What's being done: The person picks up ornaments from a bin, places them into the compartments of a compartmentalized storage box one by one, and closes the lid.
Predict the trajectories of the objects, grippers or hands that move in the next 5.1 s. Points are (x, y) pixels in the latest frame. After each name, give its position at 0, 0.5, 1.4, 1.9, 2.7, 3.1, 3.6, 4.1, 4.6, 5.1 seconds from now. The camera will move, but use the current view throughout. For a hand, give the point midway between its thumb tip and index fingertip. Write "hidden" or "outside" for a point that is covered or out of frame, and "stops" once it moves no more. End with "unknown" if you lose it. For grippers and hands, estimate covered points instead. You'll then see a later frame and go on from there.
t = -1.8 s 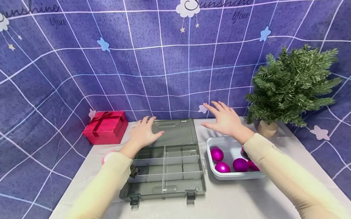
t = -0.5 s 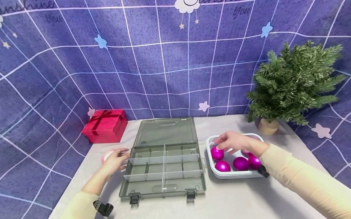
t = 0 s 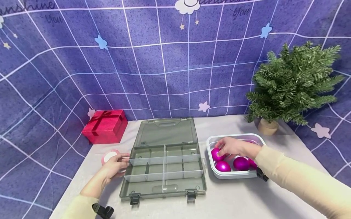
magenta ball ornament: (217, 155) (219, 145) (160, 147) (150, 147) (143, 153) (140, 155) stops
right hand: (214, 153) (215, 142) (158, 145) (147, 146) (142, 152) (140, 151) (159, 141) (205, 141) (216, 161) (217, 166)

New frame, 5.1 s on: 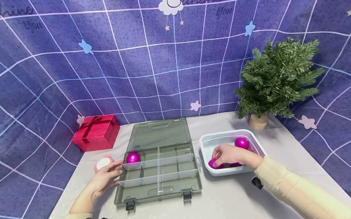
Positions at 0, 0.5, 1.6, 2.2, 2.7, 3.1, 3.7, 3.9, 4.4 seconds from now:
magenta ball ornament: (216, 163) (210, 147) (148, 148) (148, 153) (151, 153) (151, 156) (147, 157) stops
right hand: (211, 164) (206, 145) (146, 145) (145, 151) (146, 153) (149, 155) (159, 147) (174, 141) (216, 142)

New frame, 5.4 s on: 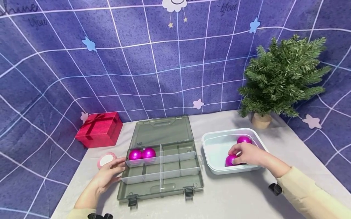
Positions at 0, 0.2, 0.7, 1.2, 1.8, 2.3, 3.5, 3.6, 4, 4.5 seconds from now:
magenta ball ornament: (233, 161) (231, 154) (202, 139) (173, 137) (170, 143) (171, 148) (169, 151) stops
right hand: (227, 160) (225, 150) (200, 135) (172, 133) (167, 139) (168, 144) (185, 128) (195, 125) (232, 132) (235, 137)

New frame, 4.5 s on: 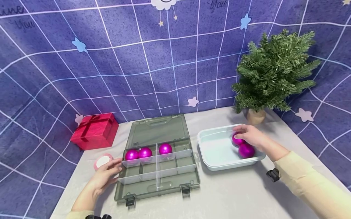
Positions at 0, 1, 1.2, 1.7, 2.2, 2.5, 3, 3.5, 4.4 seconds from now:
magenta ball ornament: (238, 139) (232, 137) (227, 132) (194, 124) (177, 138) (177, 141) (178, 147) (181, 147) (181, 147)
right hand: (230, 134) (228, 135) (224, 128) (192, 121) (175, 134) (175, 138) (177, 143) (178, 137) (224, 141)

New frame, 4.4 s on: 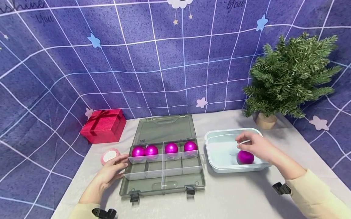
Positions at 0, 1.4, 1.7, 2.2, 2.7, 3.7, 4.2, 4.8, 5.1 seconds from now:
magenta ball ornament: (245, 157) (215, 140) (190, 142) (155, 154) (140, 162) (135, 165) stops
left hand: (124, 161) (124, 161) (124, 160) (124, 160) (124, 160) (124, 160) (124, 160) (123, 129) (128, 123)
right hand: (232, 144) (212, 136) (189, 138) (154, 151) (138, 159) (137, 162) (140, 160) (174, 113) (187, 112)

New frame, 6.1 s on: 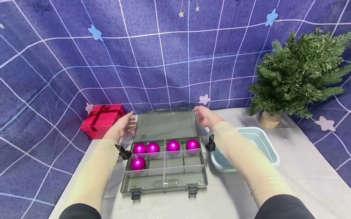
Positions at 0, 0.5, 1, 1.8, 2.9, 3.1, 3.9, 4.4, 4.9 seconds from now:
translucent gray storage box lid: (166, 125) (164, 118) (160, 123) (162, 146) (165, 163) stops
left hand: (130, 116) (124, 111) (113, 121) (107, 154) (117, 180) (118, 181) (119, 178) (157, 177) (179, 185)
right hand: (188, 114) (193, 108) (197, 112) (201, 145) (200, 172) stops

